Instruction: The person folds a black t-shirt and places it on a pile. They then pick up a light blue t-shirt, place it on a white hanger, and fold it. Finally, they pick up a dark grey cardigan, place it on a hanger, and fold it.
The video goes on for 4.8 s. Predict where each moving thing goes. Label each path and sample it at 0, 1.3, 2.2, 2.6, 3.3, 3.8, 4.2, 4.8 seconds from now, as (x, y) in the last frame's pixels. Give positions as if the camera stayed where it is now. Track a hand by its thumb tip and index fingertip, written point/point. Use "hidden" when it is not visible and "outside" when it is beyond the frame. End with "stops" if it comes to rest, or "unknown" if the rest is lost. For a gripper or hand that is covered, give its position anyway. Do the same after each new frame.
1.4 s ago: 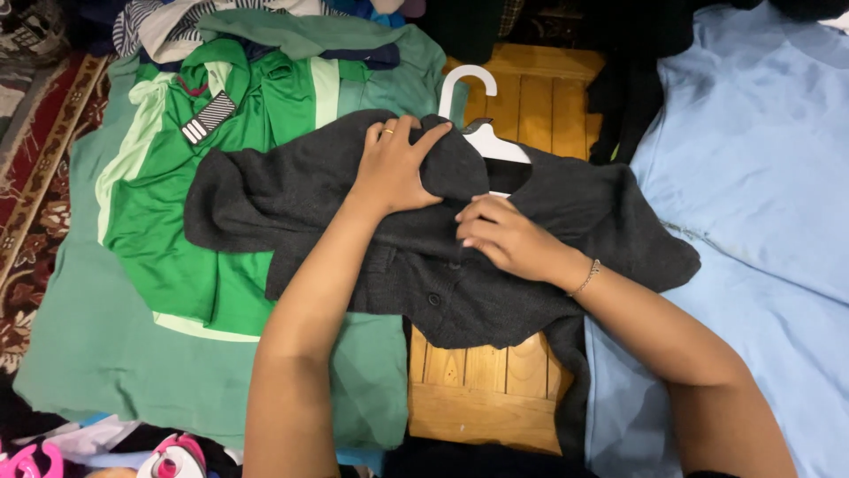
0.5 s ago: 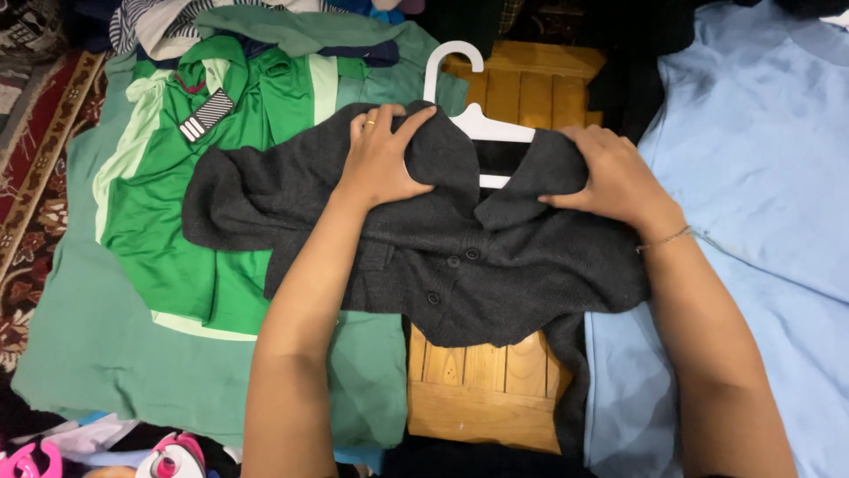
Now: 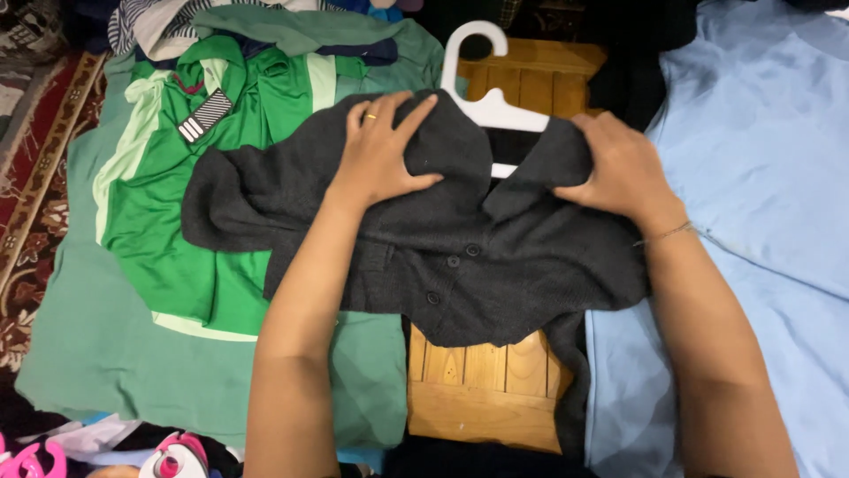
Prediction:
dark grey cardigan: (444, 232) (445, 230) (440, 194) (438, 187) (612, 222) (837, 249) outside (798, 183)
white plastic hanger: (494, 109) (497, 127) (442, 56) (451, 58) (645, 74) outside outside outside
left hand: (430, 184)/(430, 98) (435, 187)/(428, 110) (409, 137)/(365, 77) (414, 141)/(372, 82) (569, 157)/(548, 88) (752, 155)/(746, 79) (820, 104)/(816, 23) (779, 84)/(786, 8)
right hand: (548, 193)/(572, 122) (513, 202)/(540, 122) (519, 222)/(519, 166) (507, 194)/(518, 164) (783, 249)/(823, 174) outside outside outside

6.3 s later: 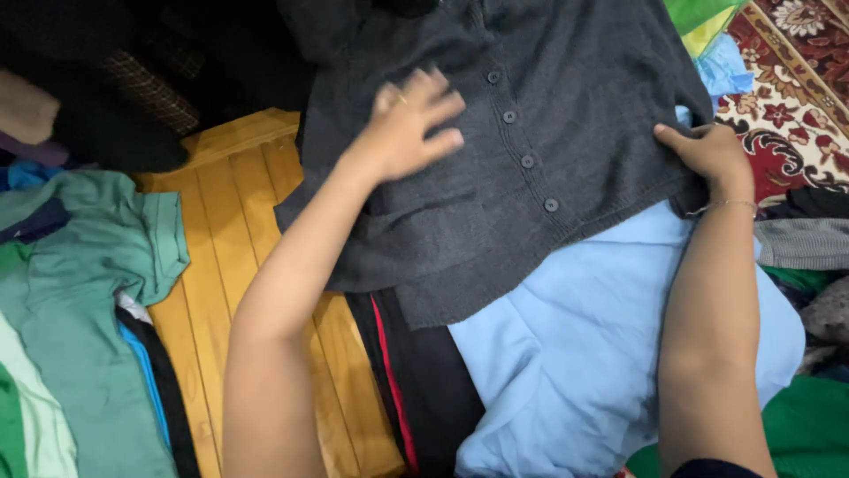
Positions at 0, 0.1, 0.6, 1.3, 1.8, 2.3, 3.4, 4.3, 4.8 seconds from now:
dark grey cardigan: (504, 139) (503, 136) (505, 154) (518, 146) (514, 167) (507, 197) (496, 212) (446, 205) (479, 176)
light blue t-shirt: (597, 339) (597, 339) (597, 339) (597, 339) (597, 339) (608, 368) (566, 380) (533, 397) (533, 397)
left hand: (455, 144)/(457, 105) (459, 215)/(474, 171) (300, 308)/(298, 292) (403, 278)/(422, 267) (422, 341)/(428, 332) (427, 292)/(442, 276) (370, 341)/(370, 332) (211, 400)/(215, 389) (382, 286)/(385, 260)
right hand: (657, 130)/(688, 140) (666, 131)/(691, 155) (736, 171)/(765, 187) (775, 136)/(797, 143) (691, 194)/(703, 189) (488, 336)/(492, 301) (381, 355)/(383, 354) (299, 314)/(270, 282) (501, 139)/(511, 122)

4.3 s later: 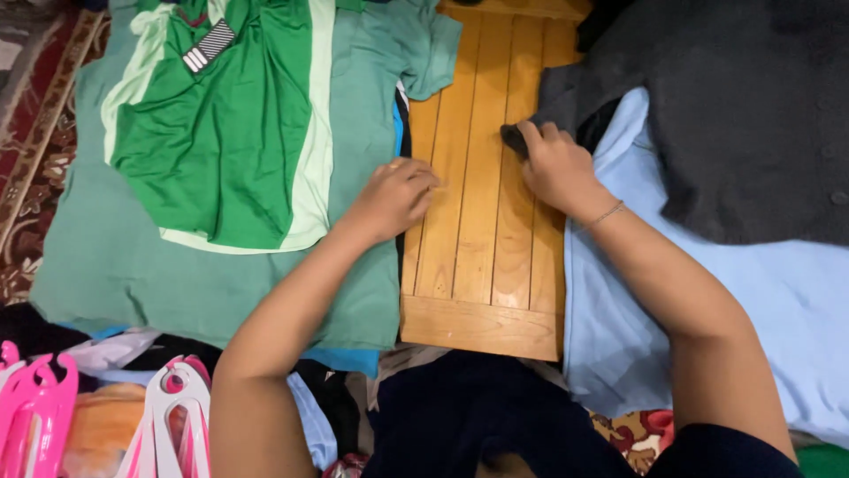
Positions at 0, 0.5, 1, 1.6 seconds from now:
dark grey cardigan: (756, 119) (773, 118) (810, 155) (795, 155)
left hand: (432, 195)/(436, 189) (644, 166)/(668, 142) (689, 178)/(759, 132) (630, 165)/(674, 146)
right hand: (526, 167)/(522, 125) outside outside outside

